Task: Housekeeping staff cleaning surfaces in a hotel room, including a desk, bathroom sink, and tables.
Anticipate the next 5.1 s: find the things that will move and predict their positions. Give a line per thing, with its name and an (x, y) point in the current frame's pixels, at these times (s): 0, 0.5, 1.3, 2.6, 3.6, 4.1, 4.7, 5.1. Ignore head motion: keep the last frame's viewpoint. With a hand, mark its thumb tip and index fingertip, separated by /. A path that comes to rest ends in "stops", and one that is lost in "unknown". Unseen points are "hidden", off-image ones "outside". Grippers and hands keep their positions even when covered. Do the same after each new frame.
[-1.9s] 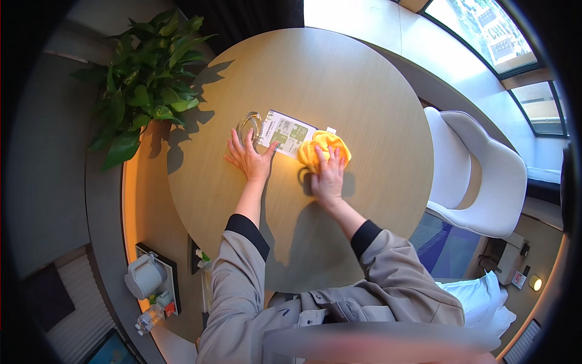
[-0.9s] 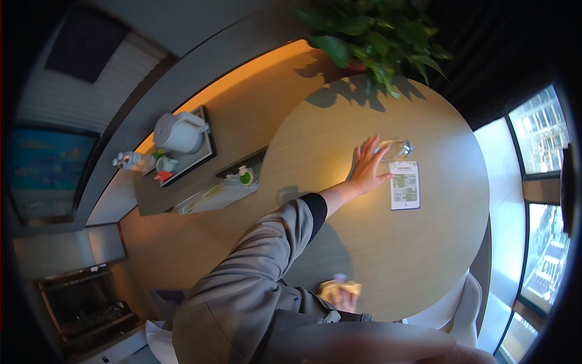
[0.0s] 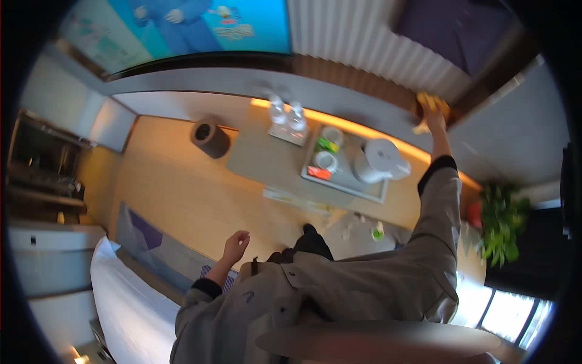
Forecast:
yellow cleaning cloth: (431, 107) (310, 72) (173, 75) hidden (118, 118) (98, 147) (83, 176) (74, 208)
reed diffuser bottle: hidden hidden (101, 77) (98, 73) (113, 74) (102, 81) hidden hidden
left hand: (248, 238)/(247, 234) (219, 251)/(219, 249) (141, 182)/(142, 180) (109, 73)/(103, 70) (123, 75)/(118, 72) (114, 82)/(109, 76) (77, 172)/(83, 177) (74, 210)/(75, 213)
right hand: (424, 105)/(437, 103) (301, 75)/(318, 61) (178, 80)/(173, 67) (117, 88)/(120, 81) (120, 116)/(118, 112) (123, 128)/(125, 128) (81, 175)/(78, 176) (70, 206)/(70, 209)

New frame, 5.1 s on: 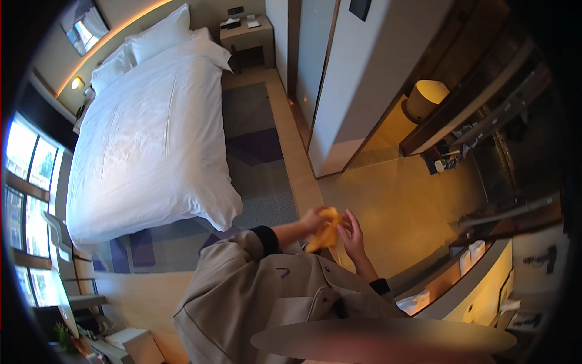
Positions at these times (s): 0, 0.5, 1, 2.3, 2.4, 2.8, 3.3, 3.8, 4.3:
yellow cleaning cloth: (326, 229) (282, 151) (272, 81) (250, 36) (247, 34) (244, 42) (254, 31) (270, 26) (277, 33)
black remote control: (234, 26) (234, 26) (234, 26) (234, 34) (231, 36) (227, 40) (238, 36) stops
left hand: (331, 220)/(331, 211) (279, 141)/(276, 139) (262, 78)/(267, 82) (237, 40)/(239, 37) (232, 43)/(235, 40) (228, 46)/(230, 43) (239, 41)/(241, 39) (237, 42)/(238, 38) (237, 40)/(237, 35)
right hand: (339, 227)/(347, 212) (295, 146)/(299, 131) (272, 80)/(272, 74) (247, 41)/(245, 36) (243, 38)/(241, 34) (243, 44)/(240, 42) (258, 31)/(253, 30) (271, 29)/(269, 26) (278, 36)/(274, 33)

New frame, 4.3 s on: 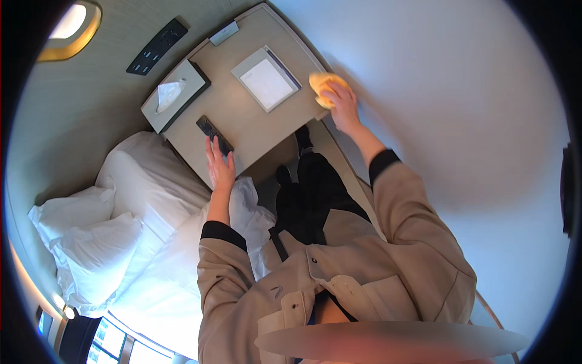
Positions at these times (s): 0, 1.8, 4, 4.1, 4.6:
yellow cleaning cloth: (326, 88) hidden (327, 322) (327, 324) (378, 335)
left hand: (230, 153)/(216, 135) (416, 243)/(414, 237) (336, 312)/(331, 311) (335, 314)/(332, 313) (384, 330)/(383, 329)
right hand: (335, 106)/(323, 97) (370, 299)/(369, 298) (328, 333)/(330, 329) (326, 337)/(328, 333) (374, 337)/(374, 335)

